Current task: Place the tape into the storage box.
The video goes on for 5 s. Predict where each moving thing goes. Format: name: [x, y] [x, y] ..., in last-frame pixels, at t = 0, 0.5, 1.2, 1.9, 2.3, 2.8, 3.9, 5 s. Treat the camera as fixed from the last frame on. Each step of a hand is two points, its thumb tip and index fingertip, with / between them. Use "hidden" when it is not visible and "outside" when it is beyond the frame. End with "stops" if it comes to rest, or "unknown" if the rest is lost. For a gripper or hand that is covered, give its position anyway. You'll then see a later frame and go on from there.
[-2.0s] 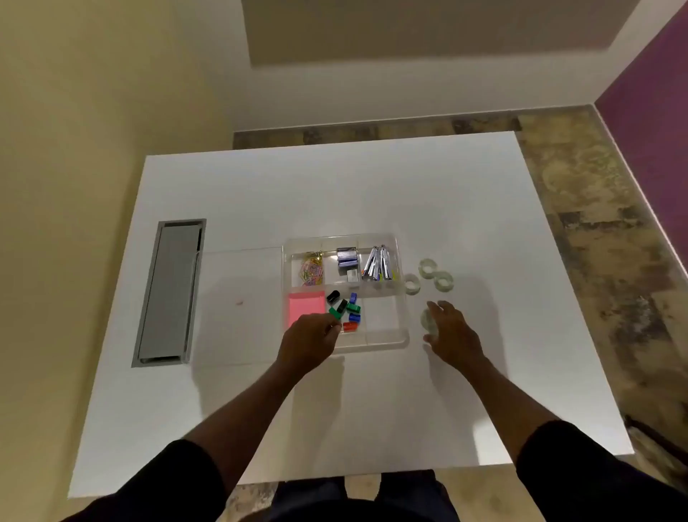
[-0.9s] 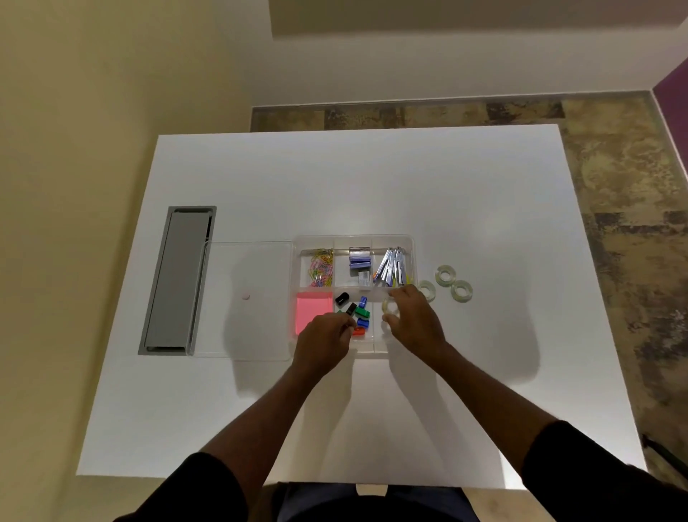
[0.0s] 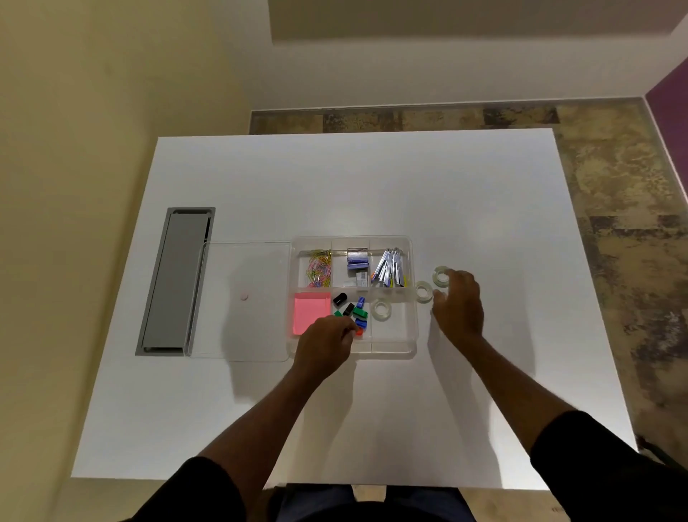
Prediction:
clear tape roll: [456, 295] [454, 299] [397, 308] [396, 312] [396, 312] [396, 312] hidden hidden
clear tape roll: [424, 292] [424, 292] [424, 292] [423, 291] [423, 291] [426, 314] [396, 312] [396, 312]
clear tape roll: [441, 277] [441, 277] [441, 277] [441, 277] [441, 277] [441, 277] [441, 277] [409, 305]
left hand: [353, 329]/[355, 325] [360, 333]/[360, 330] [360, 341]/[362, 337] [357, 341]/[358, 339] [359, 341]/[360, 338] [358, 338]/[360, 336] [356, 342]/[358, 341] [361, 342]/[364, 339]
right hand: [440, 295]/[447, 276] [453, 310]/[462, 298] [395, 318]/[393, 294] [427, 302]/[422, 286] [438, 311]/[427, 278] [431, 322]/[427, 302] [422, 300]/[421, 279] [404, 316]/[411, 295]

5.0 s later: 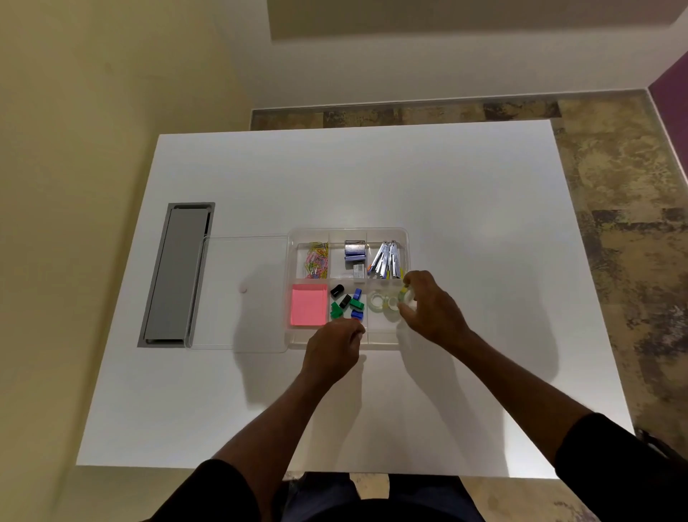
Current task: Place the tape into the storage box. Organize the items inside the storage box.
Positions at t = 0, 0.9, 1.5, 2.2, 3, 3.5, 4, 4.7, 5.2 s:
clear tape roll: [405, 295] [393, 323] hidden hidden hidden hidden [377, 324] stops
left hand: [358, 332]/[361, 329] [356, 335]/[359, 321] [363, 348]/[365, 317] [365, 360]/[371, 321] [362, 358]/[370, 321] stops
right hand: [400, 306]/[407, 285] [396, 316]/[397, 298] [378, 317]/[380, 312] [372, 314]/[373, 292] [374, 302]/[388, 275] [370, 296]/[387, 274] [394, 319]/[397, 314] [385, 315]/[384, 314] [406, 311]/[404, 306]

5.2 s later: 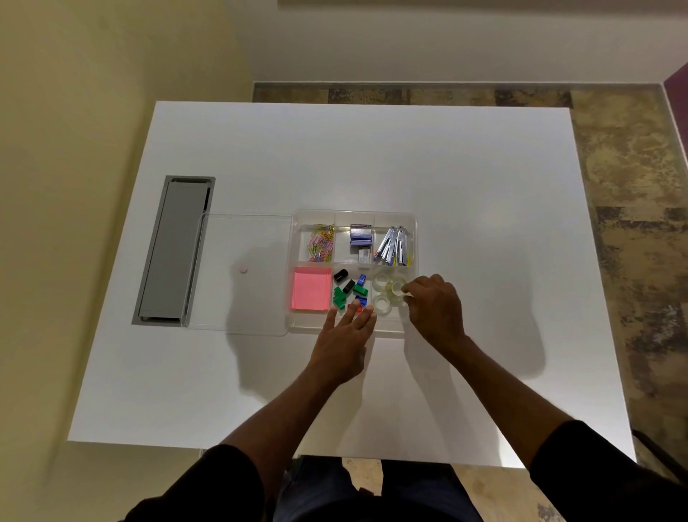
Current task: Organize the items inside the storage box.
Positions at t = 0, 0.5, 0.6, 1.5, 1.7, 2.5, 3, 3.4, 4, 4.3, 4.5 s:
clear tape roll: [398, 288] [393, 289] [393, 289] [386, 299] [381, 301] stops
left hand: [362, 345]/[375, 308] [363, 344]/[374, 308] [363, 344]/[375, 307] [364, 344]/[374, 307] [365, 344]/[374, 307] [362, 351]/[373, 309] [361, 353]/[371, 309] [361, 353]/[372, 310] [359, 351]/[372, 310] [368, 334]/[371, 310] [396, 331]/[383, 302]
right hand: [412, 299]/[410, 294] [406, 291]/[405, 279] [408, 289]/[406, 280] [387, 310]/[388, 284] [386, 309]/[380, 284] [403, 294]/[401, 276] [408, 287]/[406, 282] [406, 290]/[406, 283] [392, 292]/[393, 273] [400, 284]/[396, 271] [399, 287]/[400, 274]

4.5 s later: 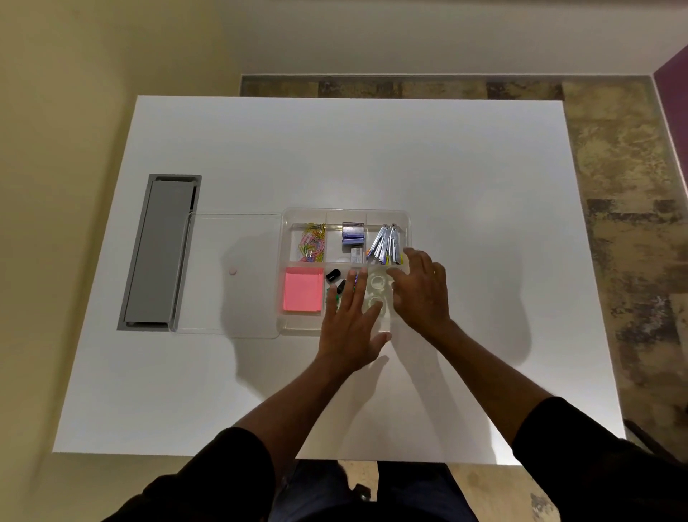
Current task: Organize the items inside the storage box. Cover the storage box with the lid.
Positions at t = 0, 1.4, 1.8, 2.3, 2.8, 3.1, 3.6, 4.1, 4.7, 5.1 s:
clear plastic lid: [233, 273] [233, 273] [233, 273] [233, 273] [233, 273] [233, 273] [232, 273] [209, 281] [183, 258] [243, 249]
left hand: [390, 331]/[377, 302] [397, 334]/[376, 295] [394, 335]/[374, 295] [366, 319]/[360, 292] [222, 323]/[204, 310] [203, 330]/[176, 321] [188, 322]/[177, 321] [154, 319]/[155, 322] [99, 251]/[134, 258] [191, 277]/[186, 273]
right hand: [393, 287]/[394, 274] [387, 291]/[389, 291] [387, 300]/[392, 307] [396, 294]/[394, 284] [286, 342]/[278, 318] [261, 364]/[250, 333] [271, 374]/[256, 335] [241, 374]/[238, 332] [230, 296]/[233, 288] [302, 273]/[302, 269]

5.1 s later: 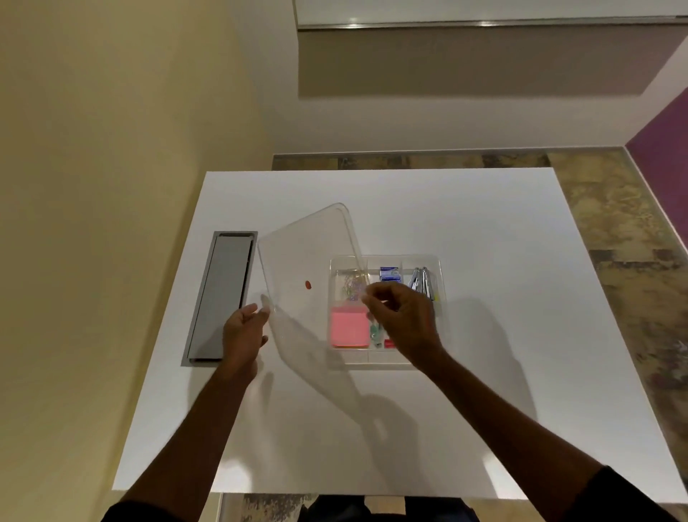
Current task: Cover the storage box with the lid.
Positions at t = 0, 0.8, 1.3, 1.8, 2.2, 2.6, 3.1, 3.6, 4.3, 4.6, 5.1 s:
clear plastic lid: [308, 285] [385, 297] stops
left hand: [266, 309]/[258, 307] [330, 316]/[320, 310] [335, 317]/[323, 309] [356, 324]/[321, 299] [383, 345]/[338, 302] [382, 345]/[340, 303] [385, 332]/[342, 293] [374, 307]/[349, 257] [339, 334]/[331, 268] [339, 333]/[332, 267] [361, 343]/[321, 305]
right hand: [368, 299]/[369, 295] [453, 313]/[454, 309] [450, 316]/[452, 314] [433, 321]/[455, 293] [407, 343]/[439, 298] [410, 340]/[432, 303] [407, 335]/[435, 294] [399, 305]/[413, 251] [423, 325]/[434, 260] [426, 327]/[435, 260] [415, 338]/[447, 303]

